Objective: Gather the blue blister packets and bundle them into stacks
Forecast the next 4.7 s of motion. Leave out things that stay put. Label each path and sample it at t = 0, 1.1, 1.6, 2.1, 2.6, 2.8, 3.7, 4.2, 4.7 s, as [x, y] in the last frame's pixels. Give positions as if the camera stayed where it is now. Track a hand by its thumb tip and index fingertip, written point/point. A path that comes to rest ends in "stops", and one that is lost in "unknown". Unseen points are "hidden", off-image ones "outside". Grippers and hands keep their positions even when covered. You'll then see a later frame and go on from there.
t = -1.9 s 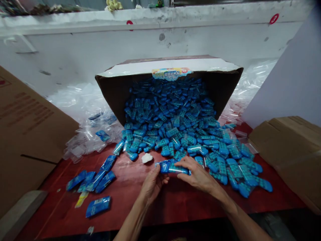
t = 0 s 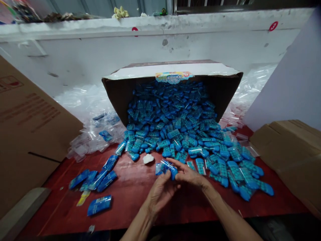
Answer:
blue printed wrapper sleeve: [170, 170] [163, 171] [129, 167] [97, 163] stops
left hand: [171, 170]/[175, 169] [165, 175]/[170, 172] [102, 176]/[116, 169] [163, 171]/[164, 173] [164, 168]/[163, 169] [163, 168]/[161, 173] [171, 168]/[169, 169] [167, 171]/[166, 176] [170, 171]/[170, 170]
right hand: [173, 179]/[166, 160] [167, 182]/[164, 164] [173, 169]/[171, 167] [170, 168]/[169, 169] [168, 163]/[169, 169] [167, 163]/[168, 170] [193, 153]/[190, 148] [193, 152]/[189, 151] [170, 168]/[170, 159]

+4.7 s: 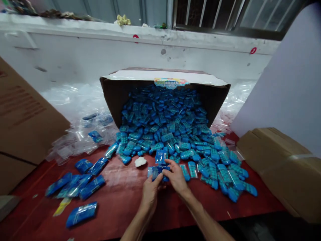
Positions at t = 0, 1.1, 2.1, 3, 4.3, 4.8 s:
blue printed wrapper sleeve: [160, 173] [159, 173] [157, 174] [155, 170] [166, 169] [167, 170]
blue-green blister packet: hidden [185, 146] [176, 173] [169, 168] hidden hidden
left hand: [164, 173]/[163, 172] [158, 173]/[158, 179] [156, 175]/[157, 182] [156, 167]/[157, 173] [165, 169]/[167, 164] [168, 172]/[169, 172]
right hand: [164, 170]/[164, 161] [186, 153]/[184, 148] [176, 167]/[179, 168] [172, 166]/[174, 160] [168, 186]/[167, 153] [169, 187]/[167, 155]

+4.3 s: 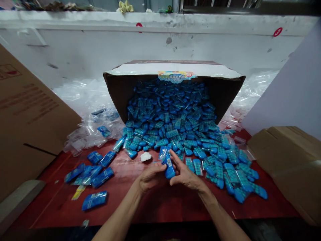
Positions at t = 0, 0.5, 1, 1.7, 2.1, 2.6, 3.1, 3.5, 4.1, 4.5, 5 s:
blue printed wrapper sleeve: [169, 167] [169, 169] [128, 165] [116, 160] stops
blue printed wrapper sleeve: [165, 153] [165, 153] [165, 153] [163, 152] [166, 155] [168, 158] [161, 162] [162, 164] [165, 165] [167, 168] [164, 162]
left hand: [168, 167]/[170, 162] [171, 171]/[172, 171] [124, 168]/[134, 165] [157, 159]/[154, 158] [164, 157]/[162, 160] [165, 159]/[165, 161] [162, 162]/[163, 163] [163, 164]/[165, 164] [159, 163]/[164, 166] [166, 170]/[166, 167] [163, 164]/[165, 163]
right hand: [170, 185]/[170, 151] [171, 186]/[170, 153] [168, 176]/[165, 164] [167, 154]/[166, 150] [165, 158]/[166, 159] [170, 157]/[169, 159] [171, 160]/[170, 155] [168, 161]/[169, 165] [171, 161]/[173, 166] [169, 168]/[172, 171] [168, 164]/[167, 168]

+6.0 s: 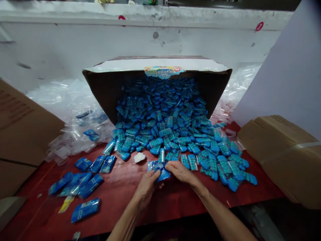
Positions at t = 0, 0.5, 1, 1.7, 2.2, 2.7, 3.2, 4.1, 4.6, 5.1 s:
blue printed wrapper sleeve: [162, 172] [155, 170] [153, 170] [157, 172] [154, 173] [154, 173] [153, 177] [156, 176] [156, 176] [158, 167]
blue-green blister packet: hidden [171, 143] [171, 161] [168, 166] [167, 171] [168, 172] [167, 180] [170, 180] [169, 177] [169, 168]
left hand: [162, 170]/[163, 175] [154, 169]/[157, 175] [151, 168]/[154, 173] [154, 167]/[158, 173] [151, 170]/[152, 176] [150, 172]/[153, 177] [150, 172]/[154, 172] [150, 171]/[153, 175] [151, 170]/[152, 174] [153, 162]/[152, 167]
right hand: [165, 166]/[168, 175] [171, 149]/[168, 140] [172, 157]/[168, 153] [162, 168]/[162, 160] [172, 181]/[167, 175] [171, 177]/[167, 168] [171, 186]/[164, 176] [171, 186]/[164, 176] [172, 182]/[168, 172] [172, 173]/[168, 163]

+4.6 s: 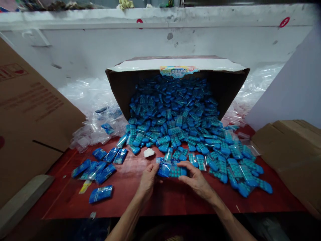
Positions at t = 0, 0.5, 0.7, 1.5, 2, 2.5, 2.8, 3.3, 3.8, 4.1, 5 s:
blue printed wrapper sleeve: [165, 170] [166, 163] [167, 161] [169, 161] [171, 165] [172, 169] [171, 167] [171, 167] [169, 168] [169, 167] [169, 170]
blue-green blister packet: [178, 172] [178, 164] [179, 162] [177, 164] hidden hidden hidden hidden hidden hidden hidden
left hand: [160, 164]/[161, 168] [163, 157]/[161, 162] [164, 154]/[162, 158] [167, 155]/[168, 154] [169, 158]/[172, 157] [171, 164]/[176, 164] [172, 164]/[176, 163] [170, 164]/[176, 166] [172, 169]/[176, 170] [171, 167]/[176, 168] [172, 172]/[177, 173]
right hand: [180, 177]/[177, 167] [180, 169]/[177, 159] [181, 166]/[177, 157] [176, 166]/[174, 156] [175, 171]/[174, 158] [176, 176]/[174, 152] [176, 172]/[175, 152] [176, 169]/[176, 156] [175, 171]/[174, 156] [174, 174]/[175, 155] [178, 172]/[174, 160]

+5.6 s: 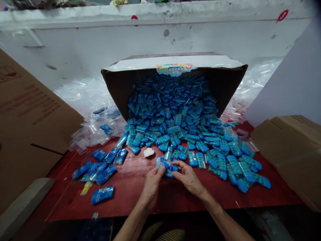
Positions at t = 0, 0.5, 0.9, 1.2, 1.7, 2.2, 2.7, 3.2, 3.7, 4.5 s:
blue printed wrapper sleeve: [169, 169] [132, 168] [102, 167] stops
blue printed wrapper sleeve: [160, 161] [160, 161] [156, 161] [163, 162] [167, 165] [170, 161] [169, 163] [164, 162] [164, 163] [169, 163]
left hand: [166, 167]/[169, 170] [102, 167]/[84, 166] [155, 163]/[156, 159] [163, 167]/[164, 159] [165, 172]/[166, 164] [168, 161]/[170, 155] [166, 162]/[167, 155] [166, 159]/[168, 158] [166, 156]/[167, 157] [163, 158]/[163, 164]
right hand: [171, 174]/[170, 165] [170, 155]/[169, 153] [165, 163]/[162, 161] [171, 169]/[171, 169] [175, 169]/[174, 171] [177, 161]/[176, 163] [174, 157]/[174, 158] [171, 160]/[170, 155] [169, 158]/[170, 162] [178, 153]/[176, 153]

